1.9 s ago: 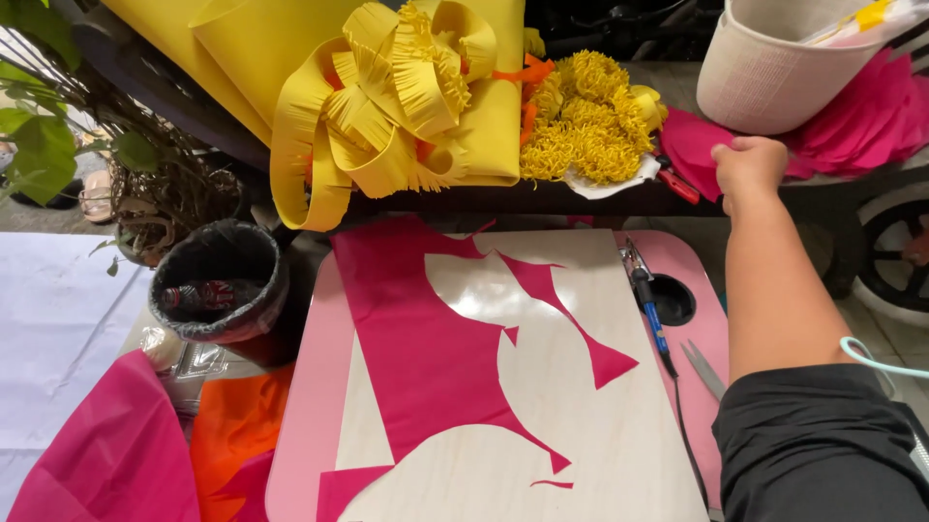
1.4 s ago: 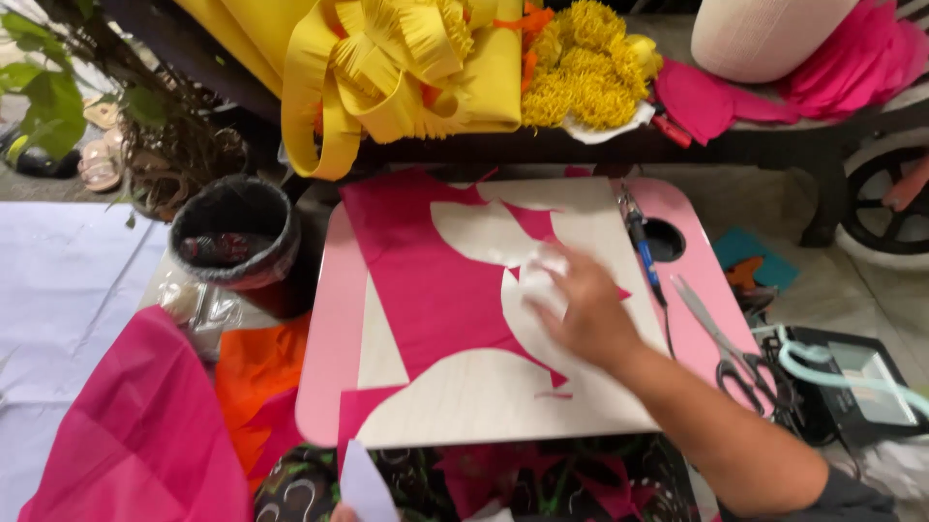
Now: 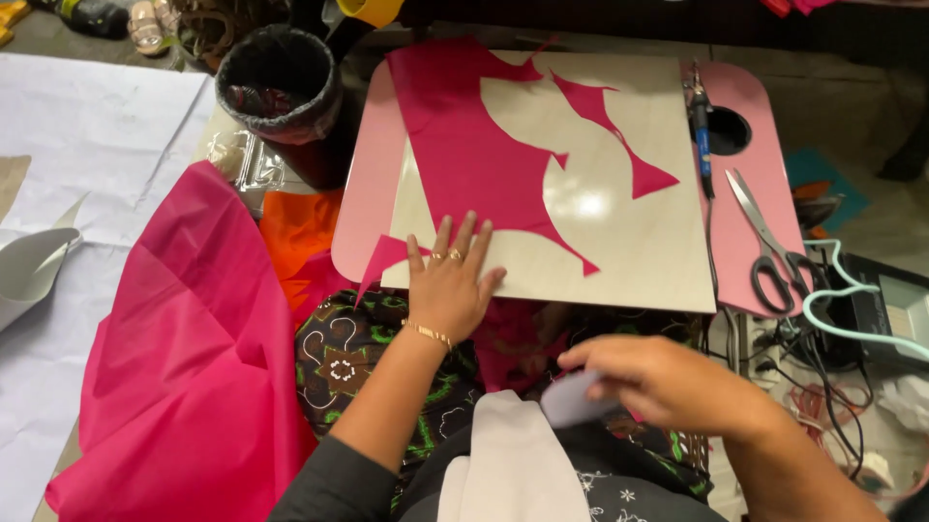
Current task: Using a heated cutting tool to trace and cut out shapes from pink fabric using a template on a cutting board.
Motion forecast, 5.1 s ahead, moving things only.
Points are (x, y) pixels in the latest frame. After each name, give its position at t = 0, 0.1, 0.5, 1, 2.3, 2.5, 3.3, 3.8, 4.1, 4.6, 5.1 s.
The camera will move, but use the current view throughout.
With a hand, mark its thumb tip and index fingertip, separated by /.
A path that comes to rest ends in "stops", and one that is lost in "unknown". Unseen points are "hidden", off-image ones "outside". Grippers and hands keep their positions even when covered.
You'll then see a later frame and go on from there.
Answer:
white paper petal template: (576, 397) (583, 314) (481, 200) (474, 212) (482, 211) (483, 213) (478, 201) (477, 205) (477, 204) (478, 207) (488, 210)
left hand: (499, 267)/(489, 223) (503, 285)/(489, 236) (486, 295)/(462, 252) (485, 268)/(463, 233) (478, 271)/(463, 232) (476, 268)/(466, 229) (480, 268)/(469, 231) (480, 267)/(469, 229) (488, 246)/(470, 203) (494, 224)/(475, 179) (504, 233)/(475, 179)
right hand: (592, 391)/(565, 370) (607, 306)/(596, 309) (477, 187)/(474, 160) (467, 197)/(465, 178) (501, 193)/(492, 199) (501, 193)/(492, 201) (523, 217)/(508, 203) (521, 234)/(508, 226) (520, 234)/(508, 228) (522, 232)/(509, 232) (565, 262)/(555, 226)

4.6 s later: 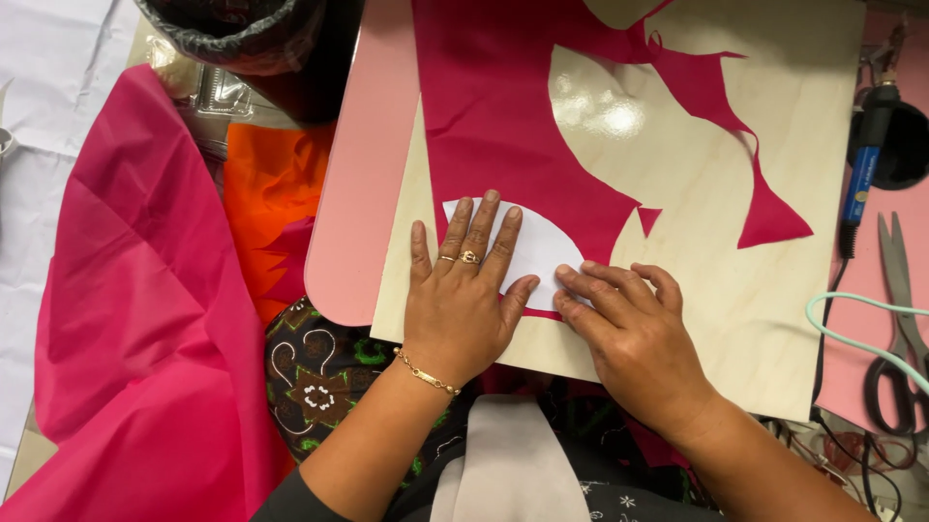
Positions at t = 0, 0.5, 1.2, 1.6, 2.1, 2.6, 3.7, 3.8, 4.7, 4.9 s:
white paper petal template: (517, 254) (530, 259) (534, 265) (529, 264) (523, 263) (521, 260) (524, 263) (523, 265) stops
left hand: (535, 278)/(517, 209) (548, 294)/(518, 211) (554, 301)/(522, 218) (508, 269)/(520, 214) (595, 436)/(585, 378) (450, 242)/(447, 206) (471, 258)/(473, 211) (471, 259)/(472, 213) (561, 329)/(541, 254) (562, 326)/(542, 254)
right hand: (575, 305)/(557, 301) (633, 370)/(633, 332) (618, 362)/(607, 337) (601, 334)/(585, 318) (609, 337)/(584, 318) (615, 328)/(580, 315) stops

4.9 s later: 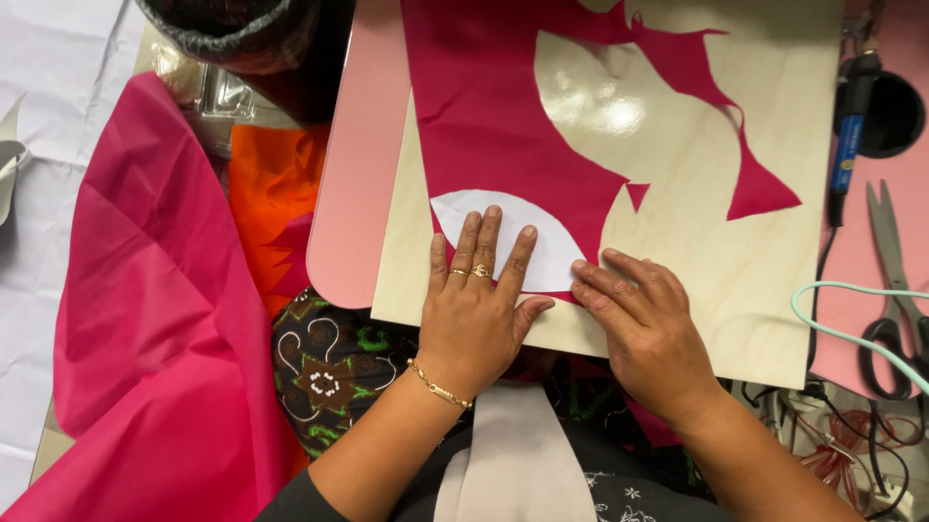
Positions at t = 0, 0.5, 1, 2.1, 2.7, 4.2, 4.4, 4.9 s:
blue soldering iron: (851, 130) (851, 130) (847, 125) (775, 184) (603, 104) (547, 133) (546, 130) (553, 125)
left hand: (554, 299)/(532, 229) (545, 270)/(529, 229) (542, 273)/(519, 226) (540, 261)/(520, 224) (544, 261)/(525, 214) (548, 264)/(520, 204) stops
right hand: (605, 300)/(573, 283) (850, 196)/(821, 162) (866, 143)/(837, 120) (738, 149)/(740, 117) (538, 128)/(550, 116) (502, 170)/(507, 148) stops

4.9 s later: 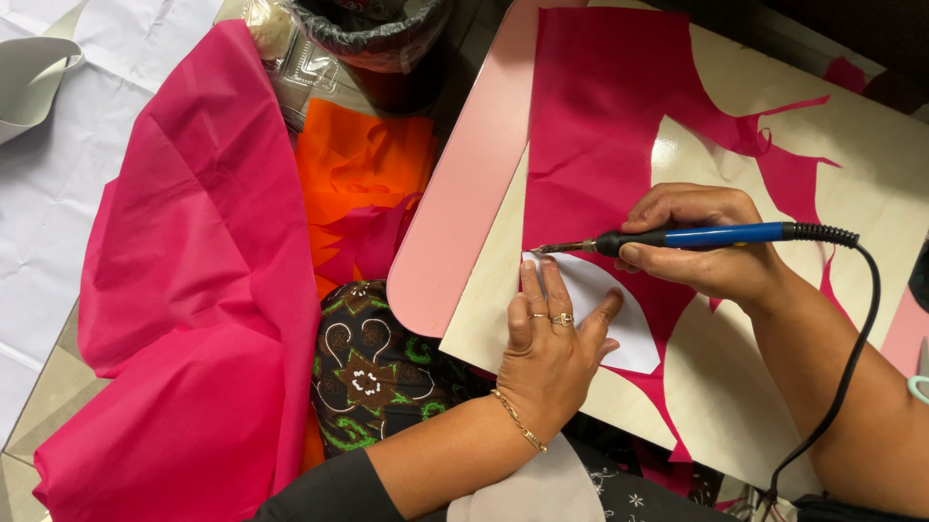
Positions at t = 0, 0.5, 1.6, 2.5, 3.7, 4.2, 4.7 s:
blue soldering iron: (688, 238) (705, 243) (730, 258) (757, 280) (764, 295) (771, 303) (781, 315)
right hand: (625, 254)/(633, 239) (641, 259)/(649, 246) (667, 269)/(681, 254) (692, 285)/(704, 272) (697, 296)/(704, 283) (705, 303)/(716, 289) (713, 313)/(724, 297)

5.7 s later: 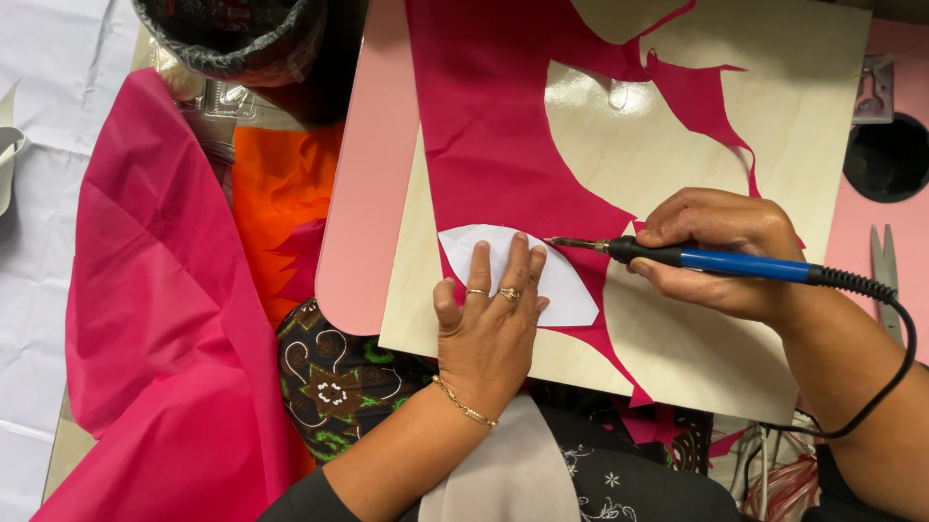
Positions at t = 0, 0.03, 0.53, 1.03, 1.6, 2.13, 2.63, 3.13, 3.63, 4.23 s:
blue soldering iron: (698, 260) (699, 260) (707, 276) (714, 295) (720, 316) (724, 336) (723, 342) (727, 354) (730, 365) (733, 377)
left hand: (539, 295)/(537, 248) (539, 295)/(537, 248) (550, 300)/(538, 250) (553, 302)/(537, 251) (556, 300)/(542, 250) (565, 299)/(546, 255) (563, 300)/(566, 266) stops
right hand: (636, 269)/(644, 247) (637, 269)/(646, 248) (644, 280)/(656, 262) (651, 296)/(664, 275) (658, 309)/(673, 288) (659, 324)/(677, 304) (662, 327)/(679, 310) (667, 339)/(686, 321) (670, 347)/(688, 330) (675, 357)/(694, 340)

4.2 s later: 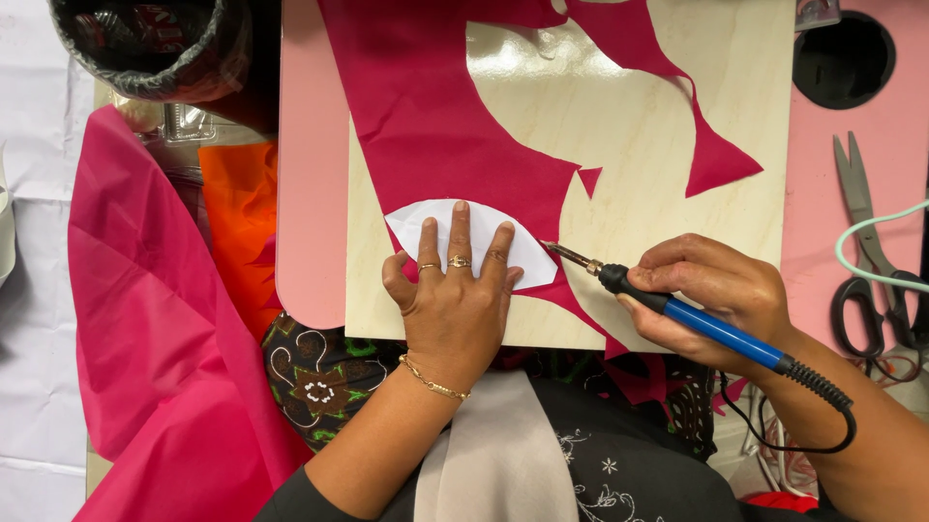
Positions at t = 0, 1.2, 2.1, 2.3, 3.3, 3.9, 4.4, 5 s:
white paper petal template: (472, 245) (473, 245) (470, 246) (470, 247) (464, 248) (489, 258) (489, 255) (468, 261)
blue soldering iron: (678, 312) (692, 335) (705, 353) (715, 361) (572, 172) (791, 307) (765, 393) (435, 410)
left hand: (512, 264)/(506, 228) (512, 264)/(507, 228) (510, 267)/(505, 231) (509, 266)/(504, 232) (505, 267)/(499, 233) (457, 240)/(458, 257) (441, 258)/(480, 248) (445, 239)/(438, 244)
right hand: (620, 301)/(634, 281) (636, 322)/(652, 304) (651, 341)/(666, 322) (657, 345)/(674, 329) (524, 187)/(541, 144) (723, 258)/(757, 259) (686, 335)/(717, 345) (401, 369)/(411, 368)

